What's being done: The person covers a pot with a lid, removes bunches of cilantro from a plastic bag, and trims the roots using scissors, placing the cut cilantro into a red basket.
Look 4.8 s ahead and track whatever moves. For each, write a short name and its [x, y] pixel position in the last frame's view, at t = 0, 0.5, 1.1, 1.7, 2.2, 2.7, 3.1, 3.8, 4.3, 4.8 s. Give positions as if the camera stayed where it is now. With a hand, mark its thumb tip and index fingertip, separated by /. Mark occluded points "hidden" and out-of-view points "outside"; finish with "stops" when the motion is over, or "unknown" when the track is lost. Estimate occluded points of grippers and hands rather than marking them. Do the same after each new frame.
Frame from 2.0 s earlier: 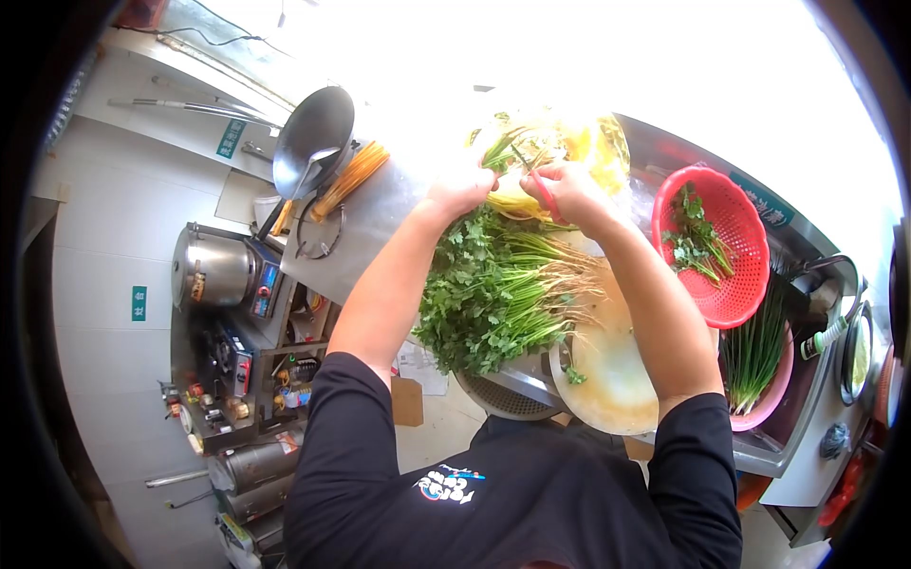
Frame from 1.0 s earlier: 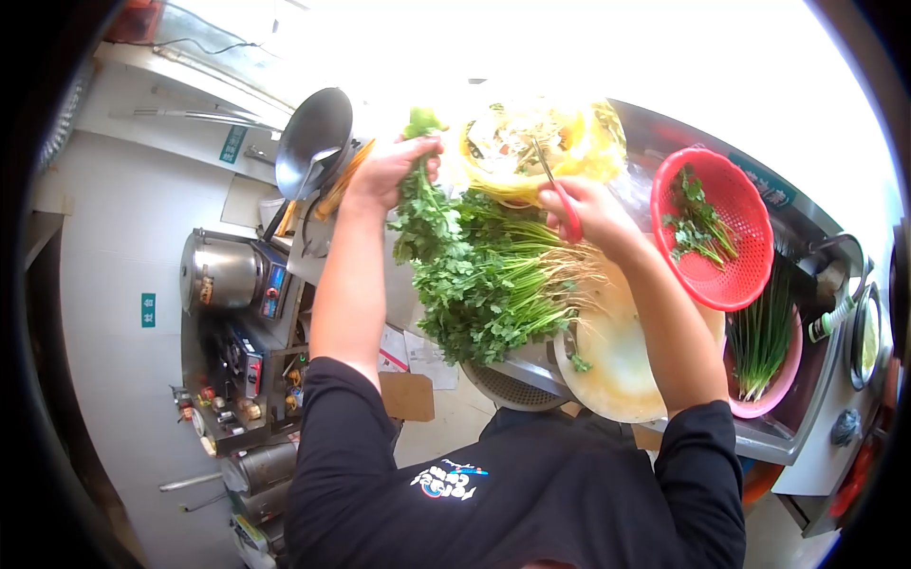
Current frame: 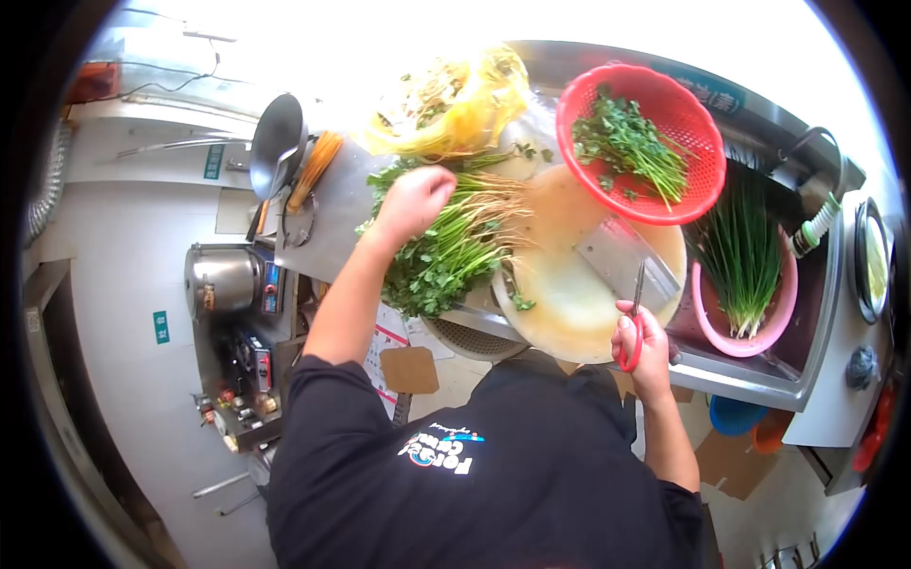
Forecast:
red-handled scissors: [635, 321] [581, 309] [581, 320] [579, 319] [487, 299] [490, 312] [467, 305] [471, 301] [487, 309] [415, 209]
bunch of cilantro: hidden hidden [436, 264] [426, 273] [431, 271] [409, 275] [404, 287] [399, 282] [326, 269] [352, 229]
left hand: [454, 186]/[457, 182] [469, 279]/[464, 266] [459, 277]/[457, 256] [440, 279]/[438, 264] [446, 278]/[452, 257] [421, 278]/[419, 265] [410, 289]/[410, 275] [407, 271]/[403, 265] [325, 246]/[330, 231] [354, 196]/[364, 187]
right hand: [622, 320]/[620, 307] [565, 309]/[565, 299] [564, 317]/[565, 309] [564, 318]/[564, 310] [468, 296]/[477, 304] [471, 307]/[480, 307] [449, 300]/[460, 308] [453, 291]/[464, 303] [468, 309]/[480, 313] [402, 220]/[410, 192]

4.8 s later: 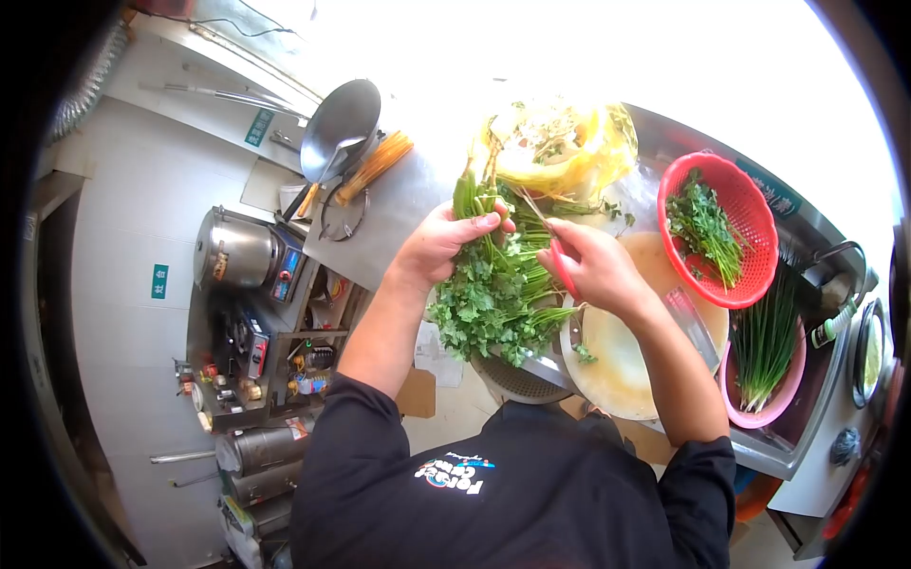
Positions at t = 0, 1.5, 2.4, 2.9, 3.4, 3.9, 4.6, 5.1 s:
red-handled scissors: [554, 249] [556, 153] [540, 166] [545, 162] [542, 163] [659, 318] [678, 394] [648, 386]
bunch of cilantro: [478, 249] [486, 189] [484, 182] [482, 172] [466, 176] [652, 159] [707, 221] [707, 221]
bunch of cilantro: hidden hidden hidden hidden hidden hidden [533, 325] [491, 299]
left hand: [493, 216]/[501, 208] [517, 147]/[516, 148] [522, 147]/[515, 144] [516, 144]/[508, 121] [501, 145]/[489, 144] [698, 173]/[721, 159] [566, 320]/[560, 302] [490, 283]/[495, 268]
right hand: [543, 257]/[548, 229] [538, 151]/[547, 166] [541, 159]/[549, 159] [540, 158]/[546, 161] [524, 160]/[531, 177] [649, 312]/[639, 308] [672, 389]/[666, 380] [638, 383]/[634, 374]

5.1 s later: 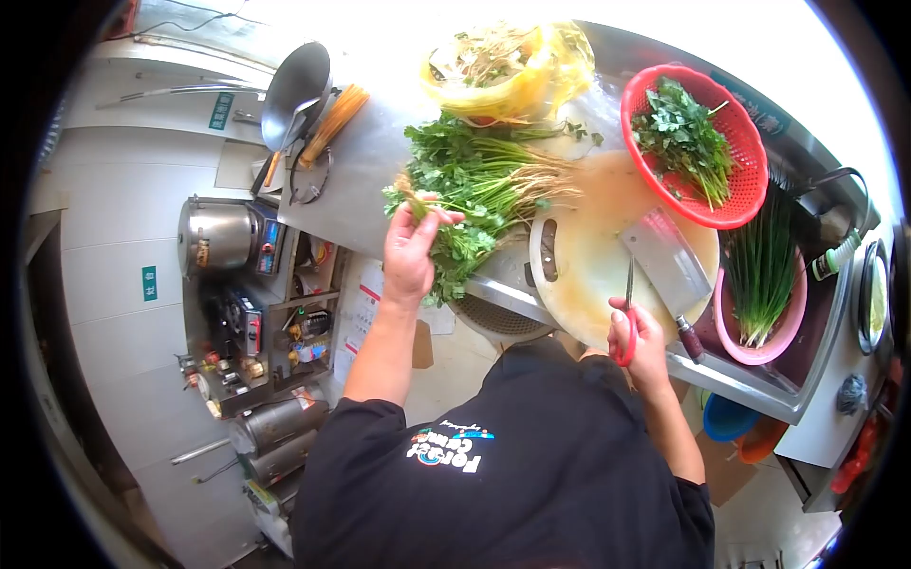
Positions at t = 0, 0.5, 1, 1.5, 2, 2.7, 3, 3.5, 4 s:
red-handled scissors: [628, 317] [567, 327] [506, 297] [510, 295] [546, 290] [493, 110] [489, 95] [490, 89] [473, 77]
bunch of cilantro: [436, 232] [402, 249] [443, 269] [463, 285] [434, 268] [447, 152] [458, 128] [449, 127] [435, 123]
left hand: [432, 215]/[436, 199] [375, 229]/[390, 212] [459, 260]/[454, 254] [486, 286]/[471, 279] [420, 248]/[430, 237] [429, 96]/[433, 91] [420, 62]/[442, 65] [437, 75]/[453, 72] [431, 67]/[440, 80]
right hand: [615, 313]/[611, 303] [560, 315]/[561, 304] [496, 297]/[514, 299] [498, 291]/[515, 298] [528, 292]/[532, 285] [476, 119]/[485, 109] [467, 98]/[478, 95] [468, 91]/[479, 84] [451, 82]/[473, 87]

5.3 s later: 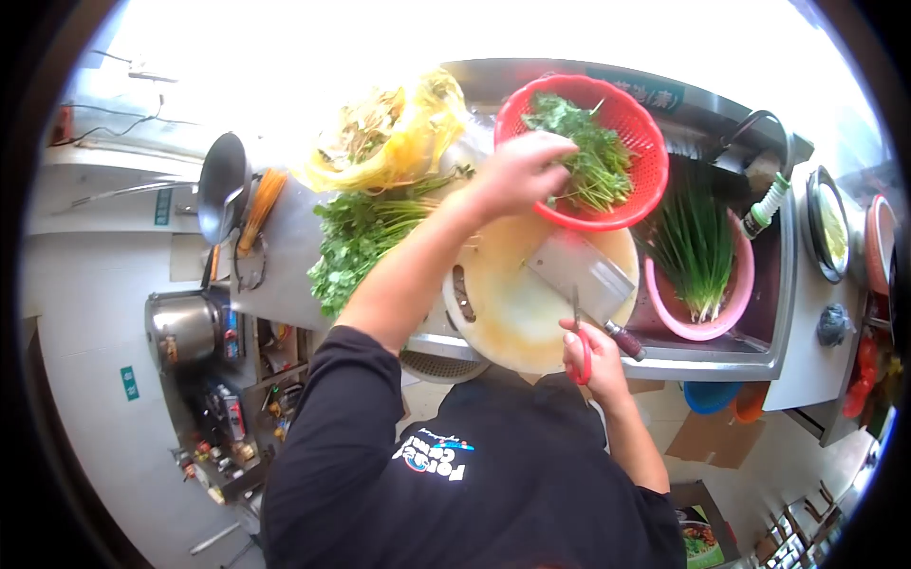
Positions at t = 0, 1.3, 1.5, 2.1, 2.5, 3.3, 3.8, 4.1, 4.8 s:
red-handled scissors: [579, 341] [505, 337] [506, 338] [367, 239] [344, 172] [334, 152] [460, 243] [571, 340] [550, 323]
bunch of cilantro: hidden [375, 282] [357, 276] [293, 243] [308, 208] [308, 202] [318, 153] [564, 141] [567, 153]
left hand: [563, 174]/[573, 146] [389, 283]/[384, 269] [359, 271]/[354, 256] [278, 220]/[292, 206] [302, 171]/[319, 180] [314, 160]/[319, 176] [332, 153]/[329, 136] [606, 183]/[622, 129] [409, 321]/[409, 317]
right hand: [567, 336]/[563, 324] [489, 339]/[492, 330] [490, 341]/[492, 332] [355, 251]/[356, 225] [321, 179]/[333, 161] [315, 160]/[338, 164] [438, 246]/[441, 241] [557, 334]/[554, 326] [536, 324]/[534, 315]

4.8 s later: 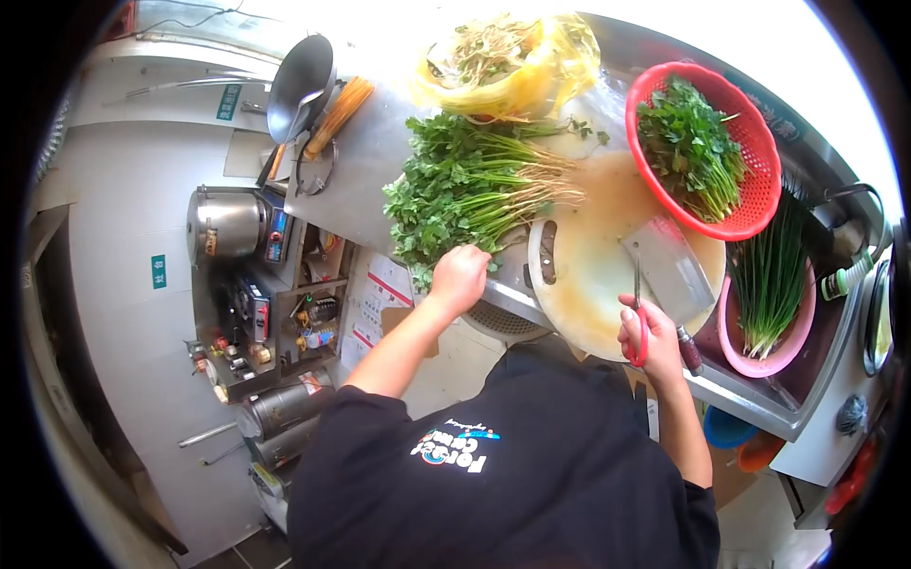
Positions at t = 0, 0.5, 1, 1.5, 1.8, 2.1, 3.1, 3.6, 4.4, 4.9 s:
red-handled scissors: [638, 313] [605, 323] [605, 322] [605, 322] [602, 318] [598, 315] [578, 297] [469, 108] [461, 70] [463, 75]
bunch of cilantro: hidden hidden [475, 232] [468, 229] [471, 233] [473, 215] [429, 218] [404, 134] [413, 103] [417, 106]
left hand: [486, 266]/[487, 261] [475, 274]/[468, 260] [507, 254]/[488, 218] [486, 243]/[482, 216] [484, 245]/[485, 229] [486, 230]/[486, 213] [437, 208]/[446, 189] [400, 90]/[422, 89] [424, 57]/[431, 68] [427, 65]/[434, 74]
right hand: [626, 309]/[623, 299] [590, 319]/[590, 307] unknown

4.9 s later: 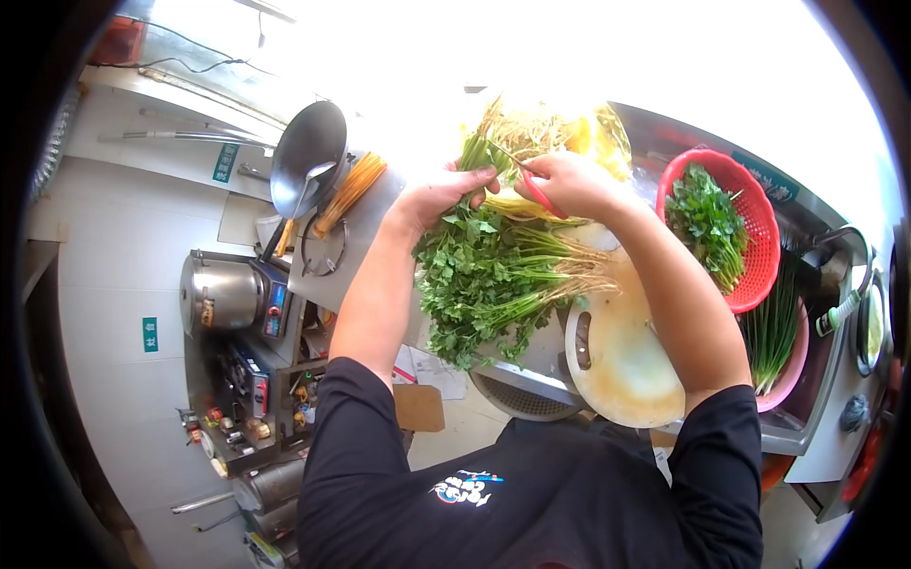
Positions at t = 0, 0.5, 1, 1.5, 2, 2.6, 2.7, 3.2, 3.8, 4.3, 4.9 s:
red-handled scissors: [531, 184] [538, 179] [543, 188] [531, 185] [542, 196] [693, 386] [705, 403] [713, 402] [654, 392] [637, 390] [635, 386]
bunch of cilantro: [464, 203] [463, 201] [449, 188] [442, 181] [436, 188] [718, 205] [715, 227] [705, 227] stops
bunch of cilantro: hidden hidden hidden hidden hidden hidden hidden [588, 331] [520, 313] [518, 294] [517, 282]
left hand: [495, 170]/[498, 178] [498, 165]/[497, 174] [482, 153]/[473, 158] [477, 172]/[478, 153] [480, 167]/[467, 162] [756, 253]/[794, 227] [732, 297]/[758, 246] [664, 238]/[667, 230] [513, 321]/[515, 306] [541, 283]/[547, 273] [537, 266]/[539, 259]
right hand: [519, 184]/[533, 184] [521, 178]/[537, 180] [531, 187]/[533, 185] [518, 186]/[526, 171] [520, 184]/[532, 196] [689, 379]/[677, 369] [703, 397]/[690, 388] [709, 398]/[701, 385] [645, 390]/[638, 380] [626, 388]/[621, 377] [624, 382]/[621, 372]

